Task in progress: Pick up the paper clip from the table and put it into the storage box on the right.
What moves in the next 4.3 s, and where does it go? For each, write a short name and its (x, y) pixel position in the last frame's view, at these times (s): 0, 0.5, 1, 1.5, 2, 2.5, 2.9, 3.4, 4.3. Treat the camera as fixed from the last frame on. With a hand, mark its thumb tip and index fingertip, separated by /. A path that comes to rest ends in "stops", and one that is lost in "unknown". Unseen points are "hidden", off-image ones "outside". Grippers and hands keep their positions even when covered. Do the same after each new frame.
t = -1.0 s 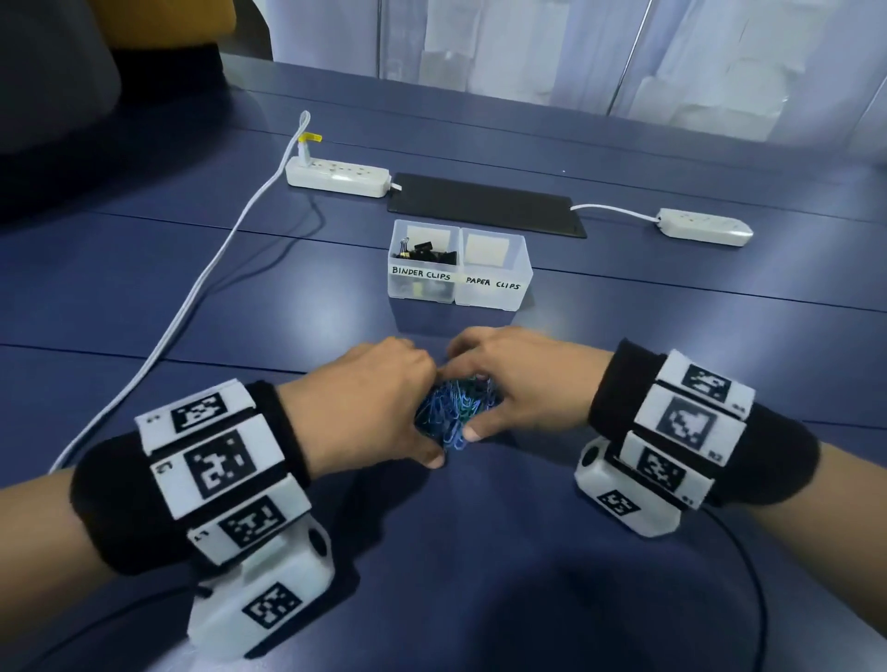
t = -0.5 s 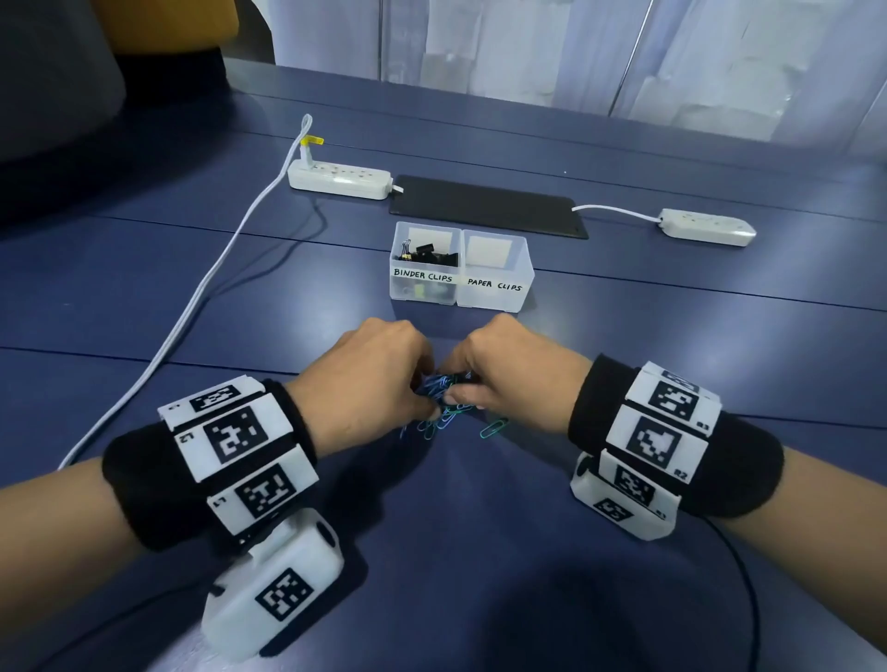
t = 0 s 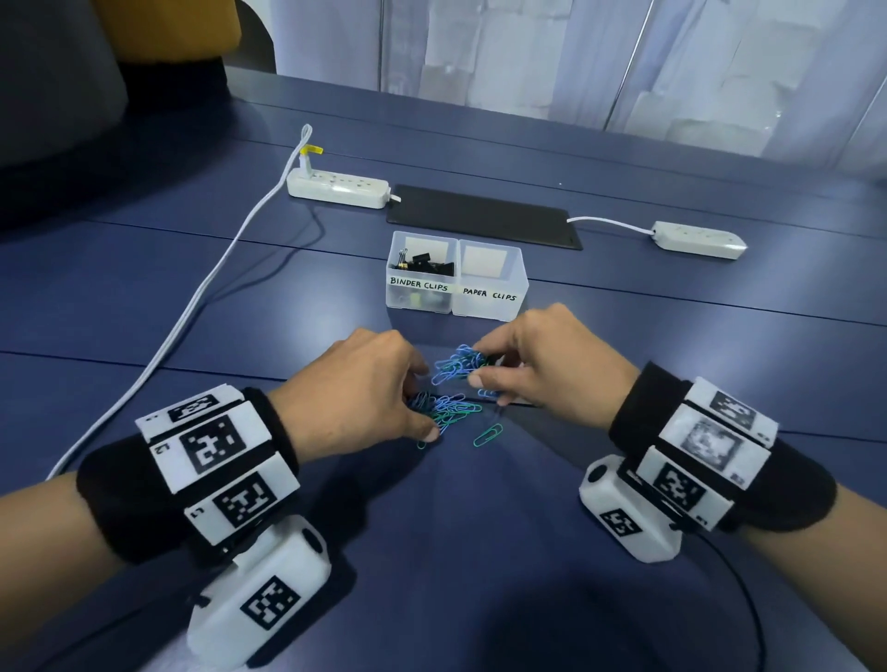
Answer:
bunch of blue paper clips: (462, 366) (472, 348) (499, 240) (483, 245) (483, 280) stops
bunch of blue and green paper clips: (446, 412) (446, 412) (446, 412) (446, 412) (446, 412) (446, 412) (446, 412) (438, 411) (442, 391)
left hand: (451, 433)/(428, 384) (451, 411)/(427, 372) (448, 401)/(437, 374) (461, 409)/(443, 380) (457, 403)/(439, 385) (456, 406)/(436, 388) (445, 431)/(431, 388) (441, 433)/(430, 388) (438, 386)/(415, 393)
right hand: (467, 372)/(473, 381) (473, 363)/(477, 370) (498, 263)/(507, 272) (481, 259)/(497, 255) (485, 271)/(488, 262) (500, 266)/(507, 273) (499, 442)/(461, 389) (458, 429)/(439, 381) (441, 399)/(452, 395)

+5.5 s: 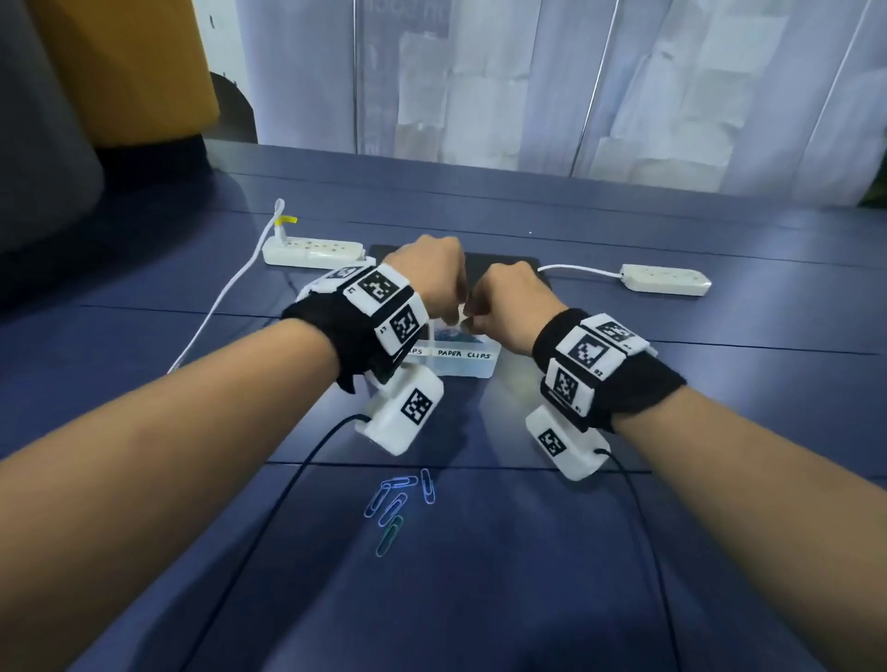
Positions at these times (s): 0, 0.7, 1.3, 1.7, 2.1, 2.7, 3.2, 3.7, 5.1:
blue paper clip: (427, 485) (404, 492) (406, 490) (408, 488) (421, 490) (421, 500) (422, 493) (425, 495) hidden
small bunch of blue paper clips: (389, 499) (393, 506) (398, 495) (378, 507) (381, 514) (380, 521) hidden hidden hidden
left hand: (447, 320)/(464, 302) (393, 548)/(350, 517) (386, 497)/(375, 482) (363, 491)/(370, 495) (366, 489)/(365, 496) (354, 522)/(351, 518) (454, 311)/(463, 309) (447, 333)/(440, 341) unknown
right hand: (470, 326)/(468, 315) (416, 501)/(394, 478) (412, 489)/(402, 486) (413, 496)/(411, 488) (438, 485)/(425, 487) (431, 492)/(423, 497) (429, 492)/(417, 490) (433, 484)/(423, 492) unknown

